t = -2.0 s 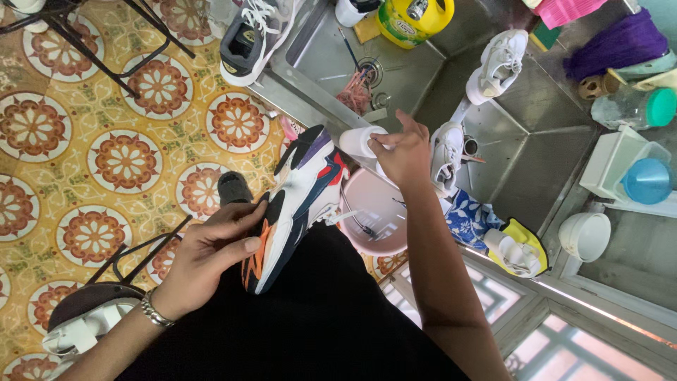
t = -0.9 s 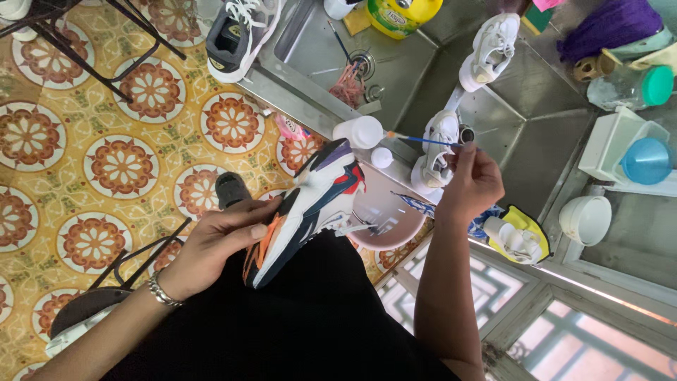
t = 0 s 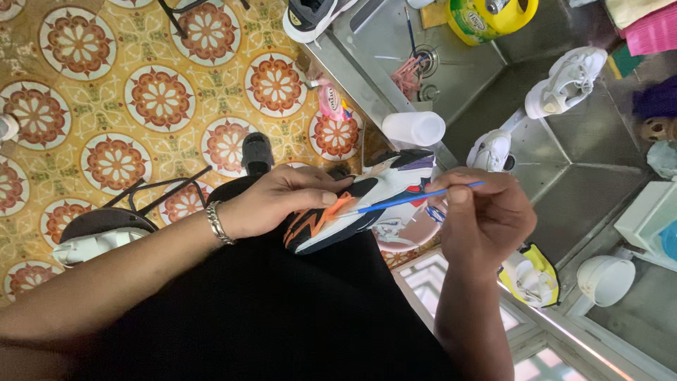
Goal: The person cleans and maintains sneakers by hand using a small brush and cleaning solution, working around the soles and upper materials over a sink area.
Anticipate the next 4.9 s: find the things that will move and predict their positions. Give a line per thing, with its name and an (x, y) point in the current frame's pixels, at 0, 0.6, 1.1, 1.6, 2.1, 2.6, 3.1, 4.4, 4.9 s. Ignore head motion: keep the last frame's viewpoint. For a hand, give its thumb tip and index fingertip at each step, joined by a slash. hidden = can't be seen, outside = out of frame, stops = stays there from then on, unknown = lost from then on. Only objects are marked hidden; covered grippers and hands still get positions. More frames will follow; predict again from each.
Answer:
white, navy and red sneaker: (368, 203) (366, 201) (366, 202) (366, 201) (366, 201) (365, 202) (363, 200) (352, 198) (354, 198)
small blue paintbrush: (407, 199) (409, 186) (415, 180) (432, 194) (409, 214) (408, 206) (393, 228) (351, 277) (410, 248)
left hand: (329, 200)/(347, 190) (328, 202)/(345, 187) (328, 205)/(346, 190) (328, 205)/(345, 188) (330, 208)/(346, 191) (329, 211)/(346, 192) (333, 217)/(345, 192) (337, 207)/(343, 186) (334, 203)/(343, 188)
right hand: (460, 185)/(463, 187) (455, 170)/(463, 171) (467, 166)/(476, 170) (495, 182)/(497, 189) (462, 203)/(477, 201) (449, 198)/(457, 196) (422, 219)/(434, 234) (364, 313)/(378, 304) (457, 250)/(469, 251)

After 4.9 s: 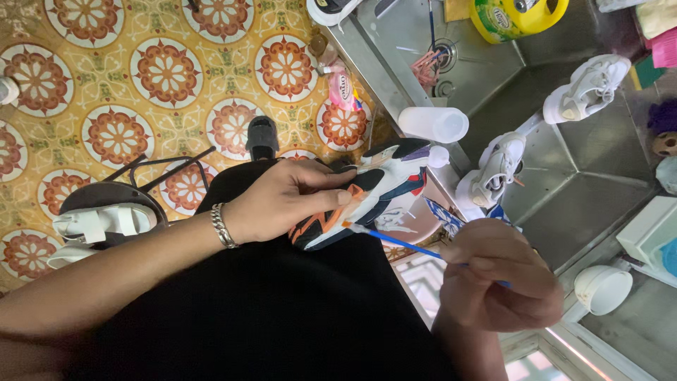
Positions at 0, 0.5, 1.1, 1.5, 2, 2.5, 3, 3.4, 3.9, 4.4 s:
white, navy and red sneaker: (364, 195) (363, 194) (367, 195) (366, 196) (369, 175) (334, 180) (304, 170) (306, 132) (295, 124) (338, 179)
small blue paintbrush: (423, 251) (399, 246) (443, 230) (439, 234) (612, 238) (542, 181) (485, 198) (491, 236) (474, 219) (461, 139)
left hand: (344, 199)/(353, 184) (347, 196)/(353, 182) (346, 208)/(354, 182) (343, 212)/(352, 184) (334, 192)/(346, 160) (264, 132)/(286, 154) (255, 80)/(301, 122) outside/(288, 55) (294, 126)/(305, 38) (325, 199)/(361, 84)
right hand: (474, 257)/(485, 259) (448, 245)/(448, 253) (496, 235)/(505, 233) (499, 236)/(506, 233) (647, 303)/(635, 301) (436, 227)/(462, 197) (359, 230)/(390, 225) (349, 216)/(361, 221) (357, 245)/(384, 237) (387, 182)/(416, 153)

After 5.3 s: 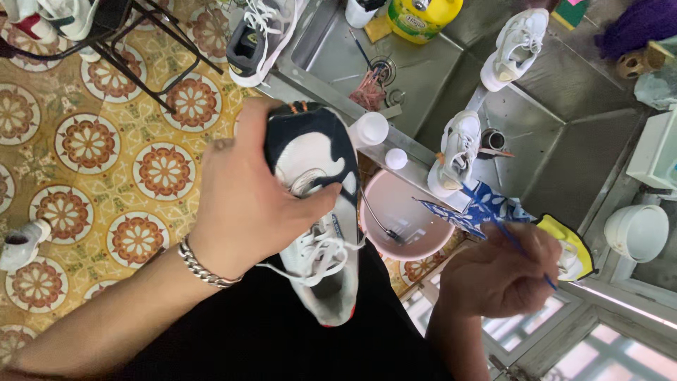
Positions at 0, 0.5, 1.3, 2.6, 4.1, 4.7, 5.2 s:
white, navy and red sneaker: (317, 212) (328, 216) (331, 212) (330, 209) (222, 216) (198, 214) (219, 204)
small blue paintbrush: (502, 230) (413, 252) (368, 241) (394, 245) (378, 136) (401, 138) (422, 139)
left hand: (334, 185)/(288, 112) (342, 187)/(308, 117) (335, 183)/(302, 112) (334, 190)/(302, 118) (244, 193)/(153, 146) (231, 196)/(139, 144) (248, 185)/(173, 109)
right hand: (542, 260)/(528, 239) (430, 259)/(445, 274) (360, 267)/(370, 262) (414, 253)/(420, 257) (371, 133)/(372, 128) (375, 129)/(378, 120) (463, 140)/(461, 141)

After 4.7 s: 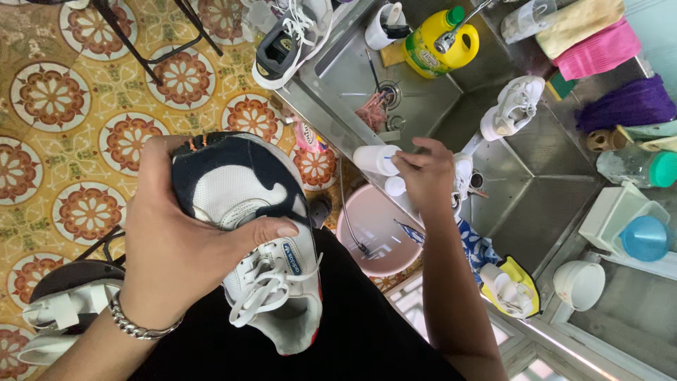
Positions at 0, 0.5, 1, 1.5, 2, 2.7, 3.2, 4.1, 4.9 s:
white, navy and red sneaker: (254, 238) (284, 235) (330, 236) (342, 238) (342, 244) (342, 255) (335, 257) (332, 258) (331, 263)
small blue paintbrush: (421, 175) (440, 181) (462, 222) (402, 269) (382, 285) (390, 287) (415, 305) (395, 296) (393, 304)
left hand: (289, 224)/(204, 155) (311, 217)/(260, 131) (347, 207)/(335, 133) (346, 204)/(354, 130) (348, 213)/(344, 143) (349, 238)/(342, 160) (348, 242)/(336, 160) (351, 245)/(336, 165) (349, 254)/(336, 168)
right hand: (395, 160)/(400, 152) (479, 191)/(476, 191) (517, 267)/(513, 274) (425, 296)/(444, 304) (384, 322)/(410, 323) (386, 326)/(411, 329) (427, 337)/(467, 344) (412, 331)/(425, 329) (390, 347)/(423, 364)

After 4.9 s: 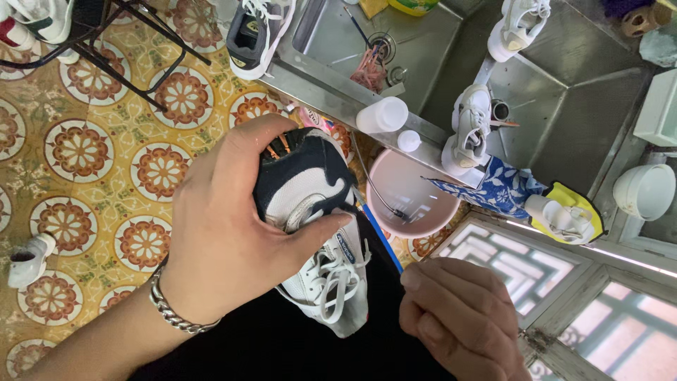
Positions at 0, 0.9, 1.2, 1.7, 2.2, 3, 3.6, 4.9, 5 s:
white, navy and red sneaker: (315, 228) (297, 185) (338, 169) (355, 185) (323, 197) (322, 192) (327, 190) (326, 190) (322, 187)
small blue paintbrush: (394, 256) (390, 181) hidden hidden hidden (371, 184) (382, 184) (485, 162) (490, 154)
left hand: (338, 216)/(289, 126) (220, 107)/(227, 115) (212, 140)/(223, 146) (296, 240)/(290, 174) (302, 221)/(275, 198) (344, 235)/(325, 201) (337, 237)/(330, 208) (339, 234)/(324, 187) (335, 224)/(315, 186)
right hand: (399, 301)/(434, 311) (381, 277)/(395, 210) (396, 224)/(437, 169) (422, 100)/(382, 65) (361, 107)/(326, 116) (369, 233)/(384, 163) (360, 238)/(392, 152) (495, 166)/(502, 140) (530, 164)/(531, 139)

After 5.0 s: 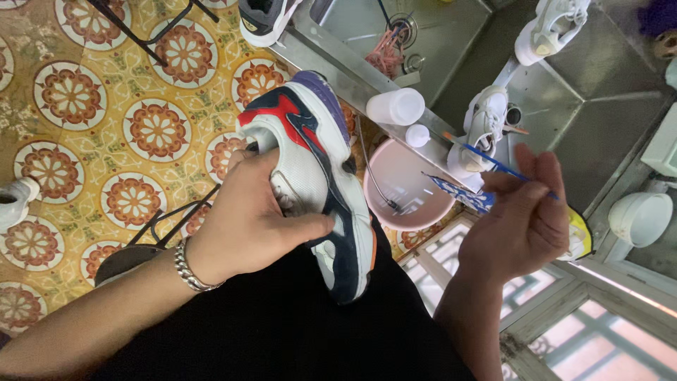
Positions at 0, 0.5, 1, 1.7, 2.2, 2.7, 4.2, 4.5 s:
white, navy and red sneaker: (317, 182) (270, 146) (226, 139) (224, 137) (248, 136) (249, 137) (243, 110) (243, 101)
small blue paintbrush: (499, 165) (455, 119) (460, 118) (466, 115) (475, 126) (473, 136) (370, 204) (360, 217)
left hand: (328, 223)/(310, 180) (301, 175)/(266, 154) (259, 151)/(228, 124) (267, 157)/(230, 134) (286, 156)/(239, 144) (289, 160)/(240, 148) (309, 154)/(265, 132) (311, 152)/(269, 140)
right hand: (539, 182)/(545, 155) (475, 122)/(490, 111) (413, 109)/(417, 101) (505, 113)/(511, 107) (516, 140)/(518, 136) (506, 157)/(502, 155) (385, 251)/(391, 261) (367, 263)/(381, 283)

